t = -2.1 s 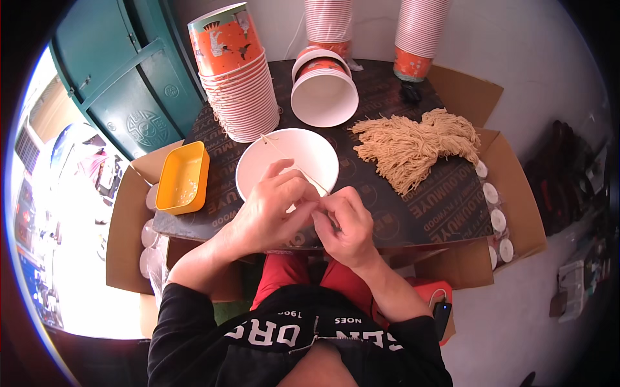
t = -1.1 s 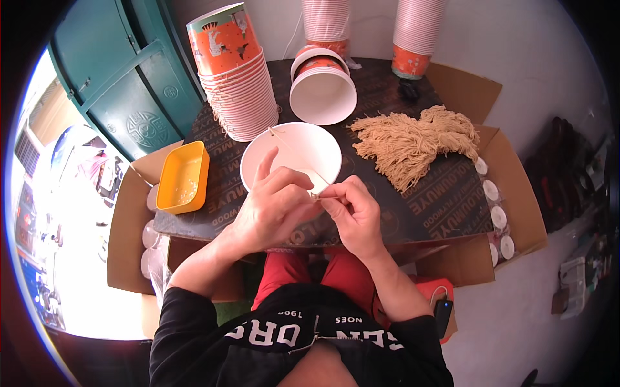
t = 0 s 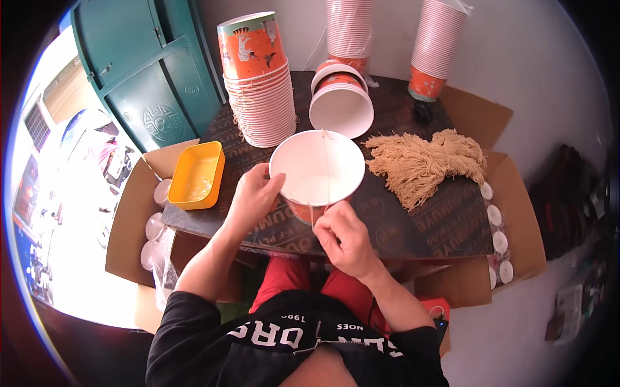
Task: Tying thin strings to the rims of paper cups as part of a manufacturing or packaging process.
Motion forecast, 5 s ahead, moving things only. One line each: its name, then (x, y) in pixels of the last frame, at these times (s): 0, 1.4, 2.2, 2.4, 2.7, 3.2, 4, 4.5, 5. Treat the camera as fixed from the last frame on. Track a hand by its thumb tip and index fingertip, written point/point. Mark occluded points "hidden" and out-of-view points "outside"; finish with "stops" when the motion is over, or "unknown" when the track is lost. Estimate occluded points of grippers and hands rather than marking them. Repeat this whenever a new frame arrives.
orange printed paper cup: (317, 177) (242, 34) (252, 48) stops
orange printed paper cup: (341, 109) (341, 109) (341, 109) (341, 109) (339, 109) (341, 118) (329, 135) (307, 171) (306, 176)
left hand: (277, 175)/(275, 168) (280, 38)/(279, 23) (315, 113)/(303, 109) (316, 117)/(307, 115) (312, 115)/(304, 114) (310, 119)/(306, 119) (298, 125)/(303, 119) (262, 140)/(278, 154) (248, 190)/(264, 192)
right hand: (318, 228)/(322, 227) (383, 224)/(380, 226) (375, 143)/(378, 134) (371, 120)/(378, 115) (367, 119)/(373, 119) (369, 125)/(373, 122) (359, 141)/(356, 152) (351, 190)/(342, 204) (435, 209)/(435, 208)

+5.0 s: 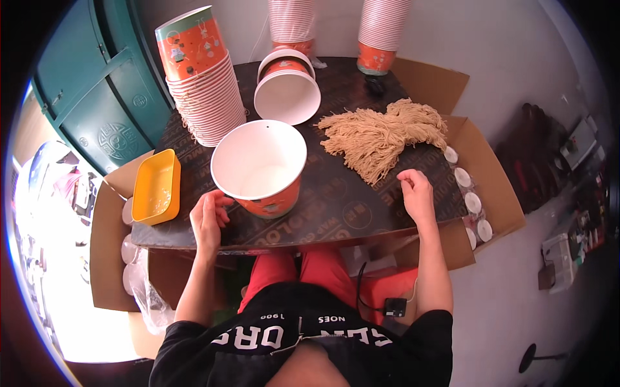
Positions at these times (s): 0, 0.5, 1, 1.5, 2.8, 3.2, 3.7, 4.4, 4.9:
orange printed paper cup: (260, 168) (260, 168) (260, 168) (260, 168) (260, 168) (260, 168) (260, 168) (261, 169) (246, 181)
thin tan string: hidden hidden (395, 185) (398, 187) (387, 186) (343, 205) (333, 217) (336, 215) (346, 208)
left hand: (207, 193)/(224, 192) (215, 197)/(229, 198) (221, 196)/(233, 197) (225, 199)/(234, 200) (223, 201)/(231, 201) (239, 228)/(248, 221) (263, 235)/(261, 244) (229, 201)/(227, 183) (248, 210)/(245, 204)
right hand: (401, 180)/(401, 179) (393, 151)/(399, 163) (433, 173)/(435, 168) (406, 164)/(406, 167) (373, 219)/(376, 213) (297, 235)/(293, 241) (275, 244)/(272, 243) (280, 235)/(285, 238) (291, 220)/(298, 226)

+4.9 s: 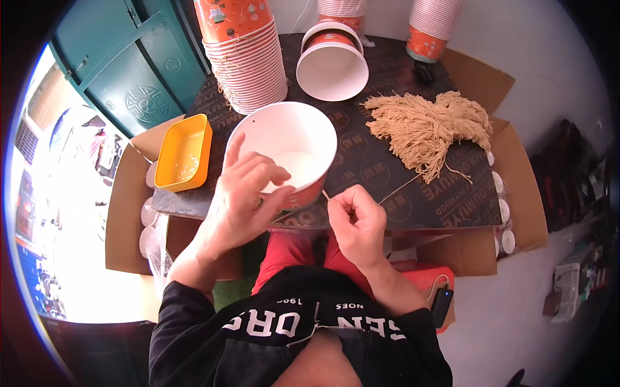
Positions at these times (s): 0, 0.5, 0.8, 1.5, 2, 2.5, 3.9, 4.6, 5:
thin tan string: (387, 197) (389, 196) (388, 196) (385, 197) (381, 199) (376, 189) (399, 171) (404, 174) (397, 170)
left hand: (284, 188)/(282, 181) (274, 174)/(273, 173) (277, 175)/(276, 173) (300, 174)/(309, 165) (307, 181)/(310, 181) (287, 157)/(286, 166) (326, 177)/(326, 172) (325, 175)/(322, 171) (317, 166)/(319, 159)
right hand: (329, 203)/(336, 211) (327, 194)/(331, 203) (325, 194)/(330, 202) (322, 191)/(326, 198) (320, 187)/(323, 192) (317, 190)/(320, 189) (341, 174)/(338, 159) (344, 165)/(342, 160) (340, 163)/(330, 146)

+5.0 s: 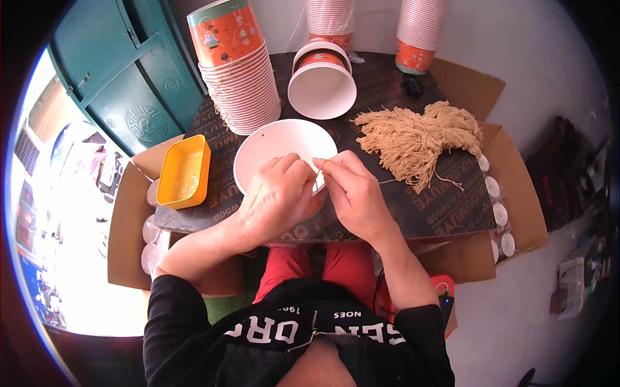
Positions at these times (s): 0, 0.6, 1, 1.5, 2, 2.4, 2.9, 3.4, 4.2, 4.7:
thin tan string: (384, 182) (384, 184) (385, 187) (382, 193) (380, 191) (378, 195) (378, 193) (369, 196) (373, 201) (377, 201)
left hand: (307, 183)/(307, 176) (309, 187)/(303, 179) (307, 187)/(301, 179) (306, 183)/(305, 177) (307, 181)/(305, 177) (306, 179)/(306, 176) (306, 181)/(308, 178) (300, 170)/(300, 173) (300, 169)/(298, 171) (305, 183)/(306, 179)
right hand: (328, 179)/(318, 163) (319, 185)/(317, 180) (321, 187)/(322, 183) (328, 195)/(332, 185) (325, 192)/(327, 186) (327, 195)/(332, 187) (328, 190)/(332, 187) (327, 203)/(330, 203) (324, 199)/(328, 197) (328, 193)/(331, 193)

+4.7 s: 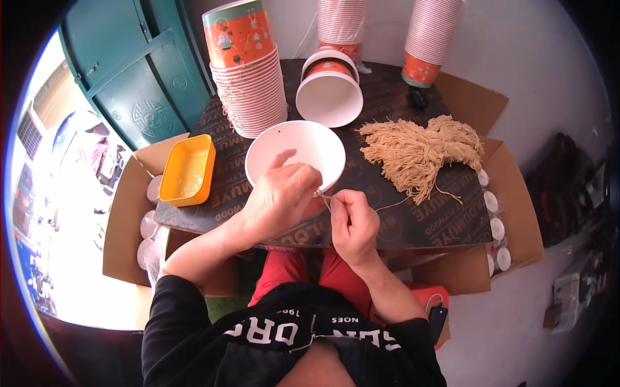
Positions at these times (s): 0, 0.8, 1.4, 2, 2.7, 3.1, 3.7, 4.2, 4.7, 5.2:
orange printed paper cup: (295, 167) (295, 167) (296, 169) (293, 168) (301, 165) (283, 167) (283, 168) (283, 168) (283, 167) (279, 174)
thin tan string: (379, 210) (382, 211) (331, 209) (331, 202) (368, 153) (341, 167) (332, 173) (331, 168) stops
left hand: (310, 188)/(312, 185) (321, 198)/(316, 193) (307, 187)/(306, 185) (304, 184)/(301, 186) (275, 195)/(277, 190) (328, 229)/(328, 204) (313, 244)/(309, 241) (294, 220)/(290, 219) (272, 199)/(269, 187) (276, 209)/(274, 200)
right hand: (332, 200)/(335, 200) (334, 190)/(321, 197) (339, 213)/(344, 214) (357, 205)/(354, 213) (408, 180)/(392, 179) (390, 179)/(373, 183) (321, 233)/(316, 219) (308, 224)/(310, 221) (313, 211)/(316, 213) (316, 208)/(320, 211)

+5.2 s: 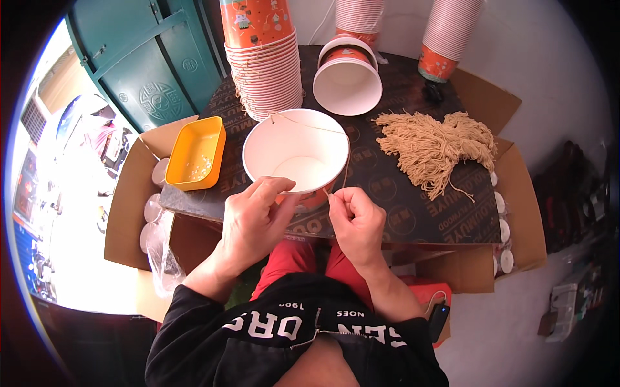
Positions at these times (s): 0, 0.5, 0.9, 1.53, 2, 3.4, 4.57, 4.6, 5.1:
thin tan string: (349, 153) (349, 150) (346, 147) (343, 168) (337, 154) (309, 152) (305, 153) (306, 153) (314, 180)
left hand: (291, 197)/(290, 188) (284, 195)/(286, 186) (298, 180)/(317, 163) (306, 179)/(304, 183) (320, 184)/(319, 183) (321, 186)/(317, 181) (317, 180)/(318, 176) (317, 181)/(318, 176) (305, 172)/(301, 173)
right hand: (331, 197)/(335, 201) (331, 194)/(335, 198) (327, 191)/(331, 193) (339, 204)/(344, 200) (362, 171)/(356, 159) (339, 187)/(341, 186) (331, 179)/(330, 175) (330, 180)/(330, 176) (335, 205)/(335, 206)

